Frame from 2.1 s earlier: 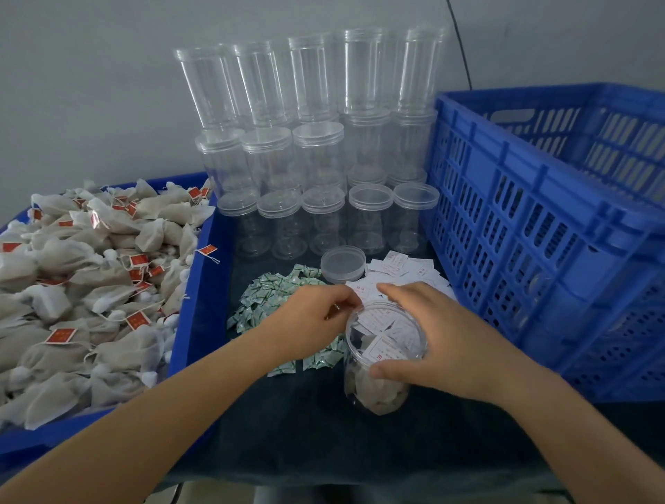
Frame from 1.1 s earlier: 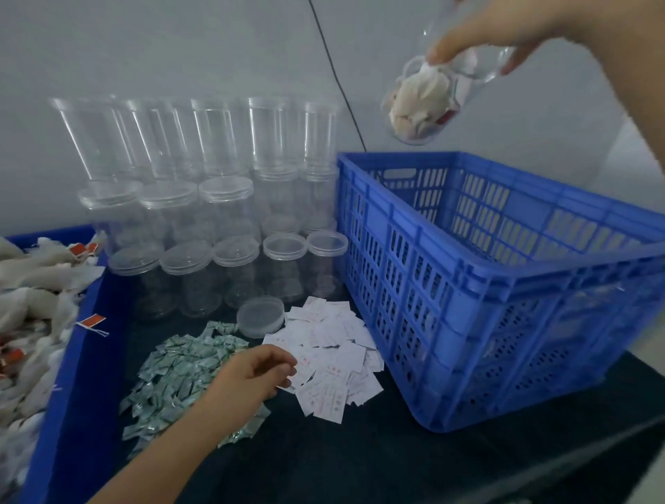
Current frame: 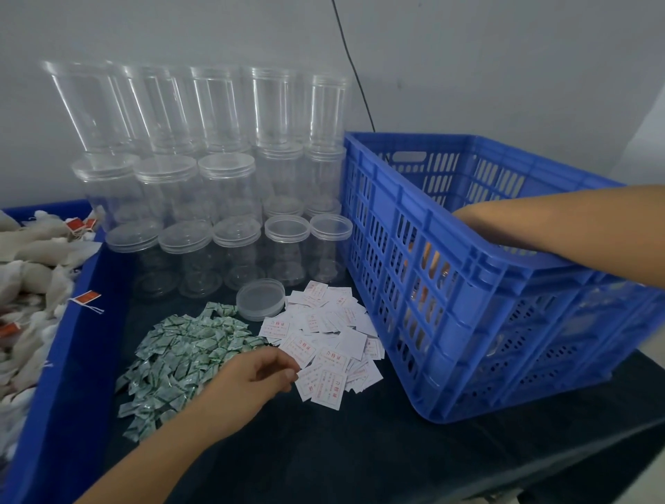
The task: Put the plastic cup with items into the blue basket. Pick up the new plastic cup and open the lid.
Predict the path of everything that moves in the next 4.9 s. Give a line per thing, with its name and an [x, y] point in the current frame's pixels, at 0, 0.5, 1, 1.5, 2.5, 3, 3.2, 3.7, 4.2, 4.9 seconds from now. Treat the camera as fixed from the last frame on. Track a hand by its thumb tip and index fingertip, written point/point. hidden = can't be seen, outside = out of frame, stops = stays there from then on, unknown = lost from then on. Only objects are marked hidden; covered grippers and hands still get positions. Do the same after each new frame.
clear plastic cup: [232, 193] [232, 193] [232, 193] [225, 192] [244, 351] [259, 373] [271, 389] [234, 372] [233, 404] [195, 355]
clear plastic lid: [226, 164] [226, 164] [226, 164] [218, 162] [278, 344] [270, 310] [277, 314] [269, 344] [289, 258] [260, 289]
left hand: [290, 375]/[297, 375] [290, 372]/[298, 373] [278, 341]/[284, 345] [244, 329]/[252, 330] [222, 394]/[231, 340] [270, 373]/[249, 333] [267, 391]/[268, 347] [256, 413]/[235, 327] [227, 398]/[236, 363] [231, 387]/[167, 333]

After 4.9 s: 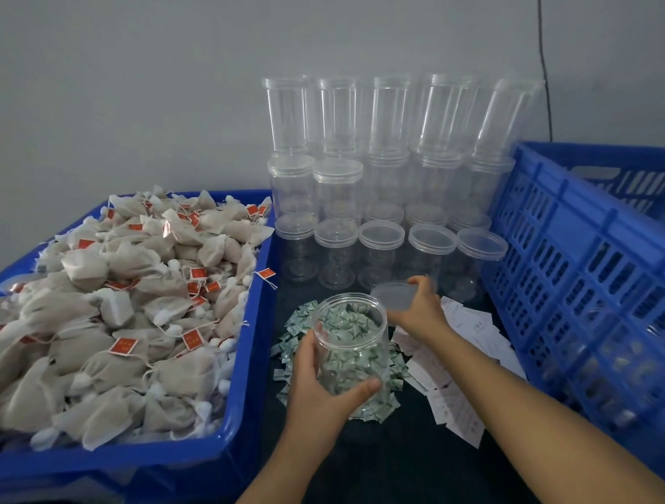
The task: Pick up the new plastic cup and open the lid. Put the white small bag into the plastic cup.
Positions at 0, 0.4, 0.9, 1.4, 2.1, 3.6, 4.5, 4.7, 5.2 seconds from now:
clear plastic cup: [351, 348] [358, 345] [343, 382] [295, 418] [294, 399] [301, 415] [294, 397] stops
white tea bag: hidden hidden hidden hidden [224, 300] [308, 395] [300, 407] stops
left hand: [388, 392]/[334, 322] [398, 389]/[341, 320] [309, 365]/[303, 301] [216, 295]/[220, 274] [229, 294]/[229, 304] [308, 380]/[308, 380] [261, 272]/[266, 267] [241, 293]/[241, 262] [241, 324]/[245, 319]
right hand: [374, 312]/[406, 282] [387, 286]/[406, 266] [331, 424]/[346, 324] [269, 474]/[293, 360] [267, 445]/[294, 347] [269, 432]/[296, 346] [267, 444]/[300, 347] stops

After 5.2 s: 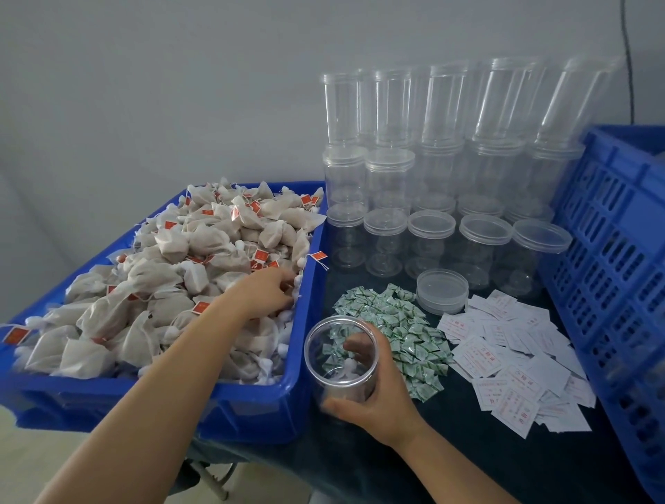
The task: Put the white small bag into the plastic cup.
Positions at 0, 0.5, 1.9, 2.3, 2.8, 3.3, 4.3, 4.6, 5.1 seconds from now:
clear plastic cup: [342, 367] [342, 366] [345, 376] [348, 382] [349, 379] [346, 378] [342, 369] stops
white tea bag: [285, 288] [284, 277] [348, 347] [359, 365] [357, 388] [353, 386] [346, 382] stops
left hand: [296, 300]/[299, 295] [292, 290]/[274, 282] [343, 331]/[331, 332] [352, 356]/[357, 364] [362, 371]/[360, 379] [351, 381]/[359, 366] [287, 245]/[283, 215] [273, 240]/[273, 222] [261, 220]/[264, 208]

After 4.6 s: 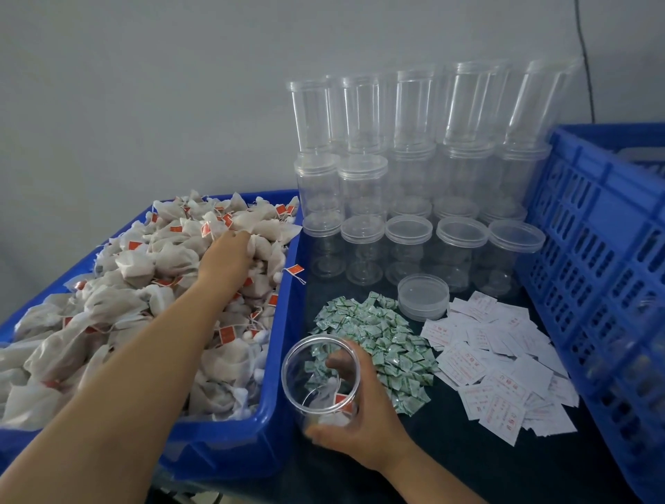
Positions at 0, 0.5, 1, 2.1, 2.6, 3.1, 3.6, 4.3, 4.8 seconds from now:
white tea bag: [253, 246] [245, 246] [287, 306] [338, 385] [337, 406] [319, 392] stops
white tea bag: hidden hidden hidden hidden hidden hidden hidden [231, 241] [315, 331]
left hand: [247, 255]/[246, 236] [230, 237]/[234, 224] [286, 304]/[298, 292] [331, 364]/[334, 359] [277, 452]/[296, 379] [333, 328]/[331, 341] [236, 225]/[212, 199] [233, 240]/[236, 225] [314, 309]/[328, 306]

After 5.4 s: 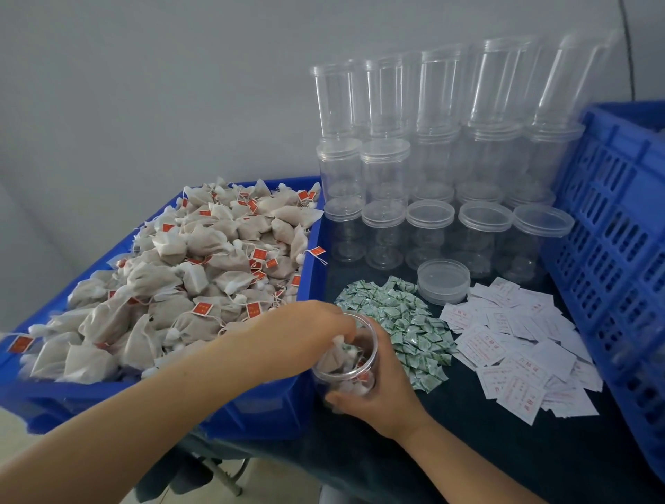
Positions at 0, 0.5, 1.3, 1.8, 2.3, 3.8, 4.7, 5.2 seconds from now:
white tea bag: [338, 356] [350, 369] [349, 376] [339, 368] [339, 368] [339, 368] hidden hidden
white tea bag: hidden hidden hidden hidden [239, 276] [309, 255] [353, 348] [357, 365]
left hand: [333, 331]/[353, 335] [346, 361]/[352, 356] [350, 368]/[360, 367] [257, 261]/[268, 257] [246, 268]/[241, 267] [321, 254]/[311, 237] [359, 338]/[367, 325] [355, 350]/[361, 353]

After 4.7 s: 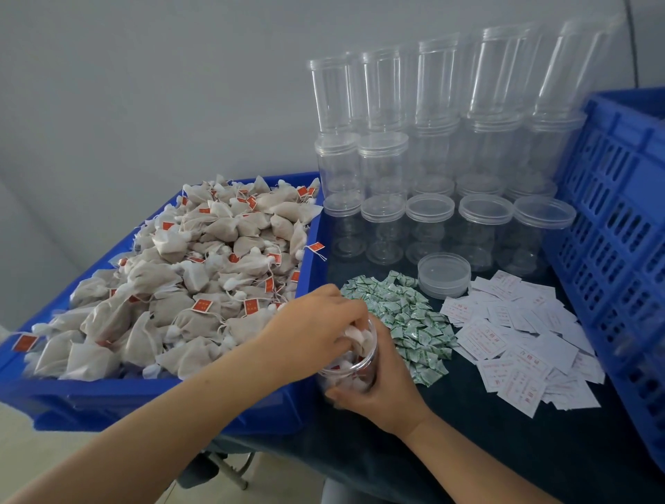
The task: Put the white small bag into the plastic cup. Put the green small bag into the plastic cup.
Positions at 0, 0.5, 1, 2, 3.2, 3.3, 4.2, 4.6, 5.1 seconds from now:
clear plastic cup: [348, 366] [349, 365] [348, 366] [444, 378] [444, 385] [446, 388] [439, 374] stops
white tea bag: [352, 343] [356, 360] [349, 378] [447, 383] stops
small green packet: hidden hidden hidden [400, 297] [454, 359] [456, 366] hidden hidden hidden
left hand: [357, 333]/[366, 320] [354, 345]/[360, 348] [361, 351]/[357, 362] [391, 300]/[385, 300] [454, 349]/[460, 344] [455, 347]/[463, 348] [474, 317]/[469, 300] [478, 342]/[478, 327] [473, 323]/[475, 316]
right hand: [324, 382]/[348, 310] [323, 391]/[349, 309] [322, 391]/[353, 309] [425, 417]/[443, 344] [420, 401]/[448, 327] [419, 398]/[450, 325] [415, 400]/[453, 324] [414, 393]/[453, 327] [415, 399]/[450, 325]

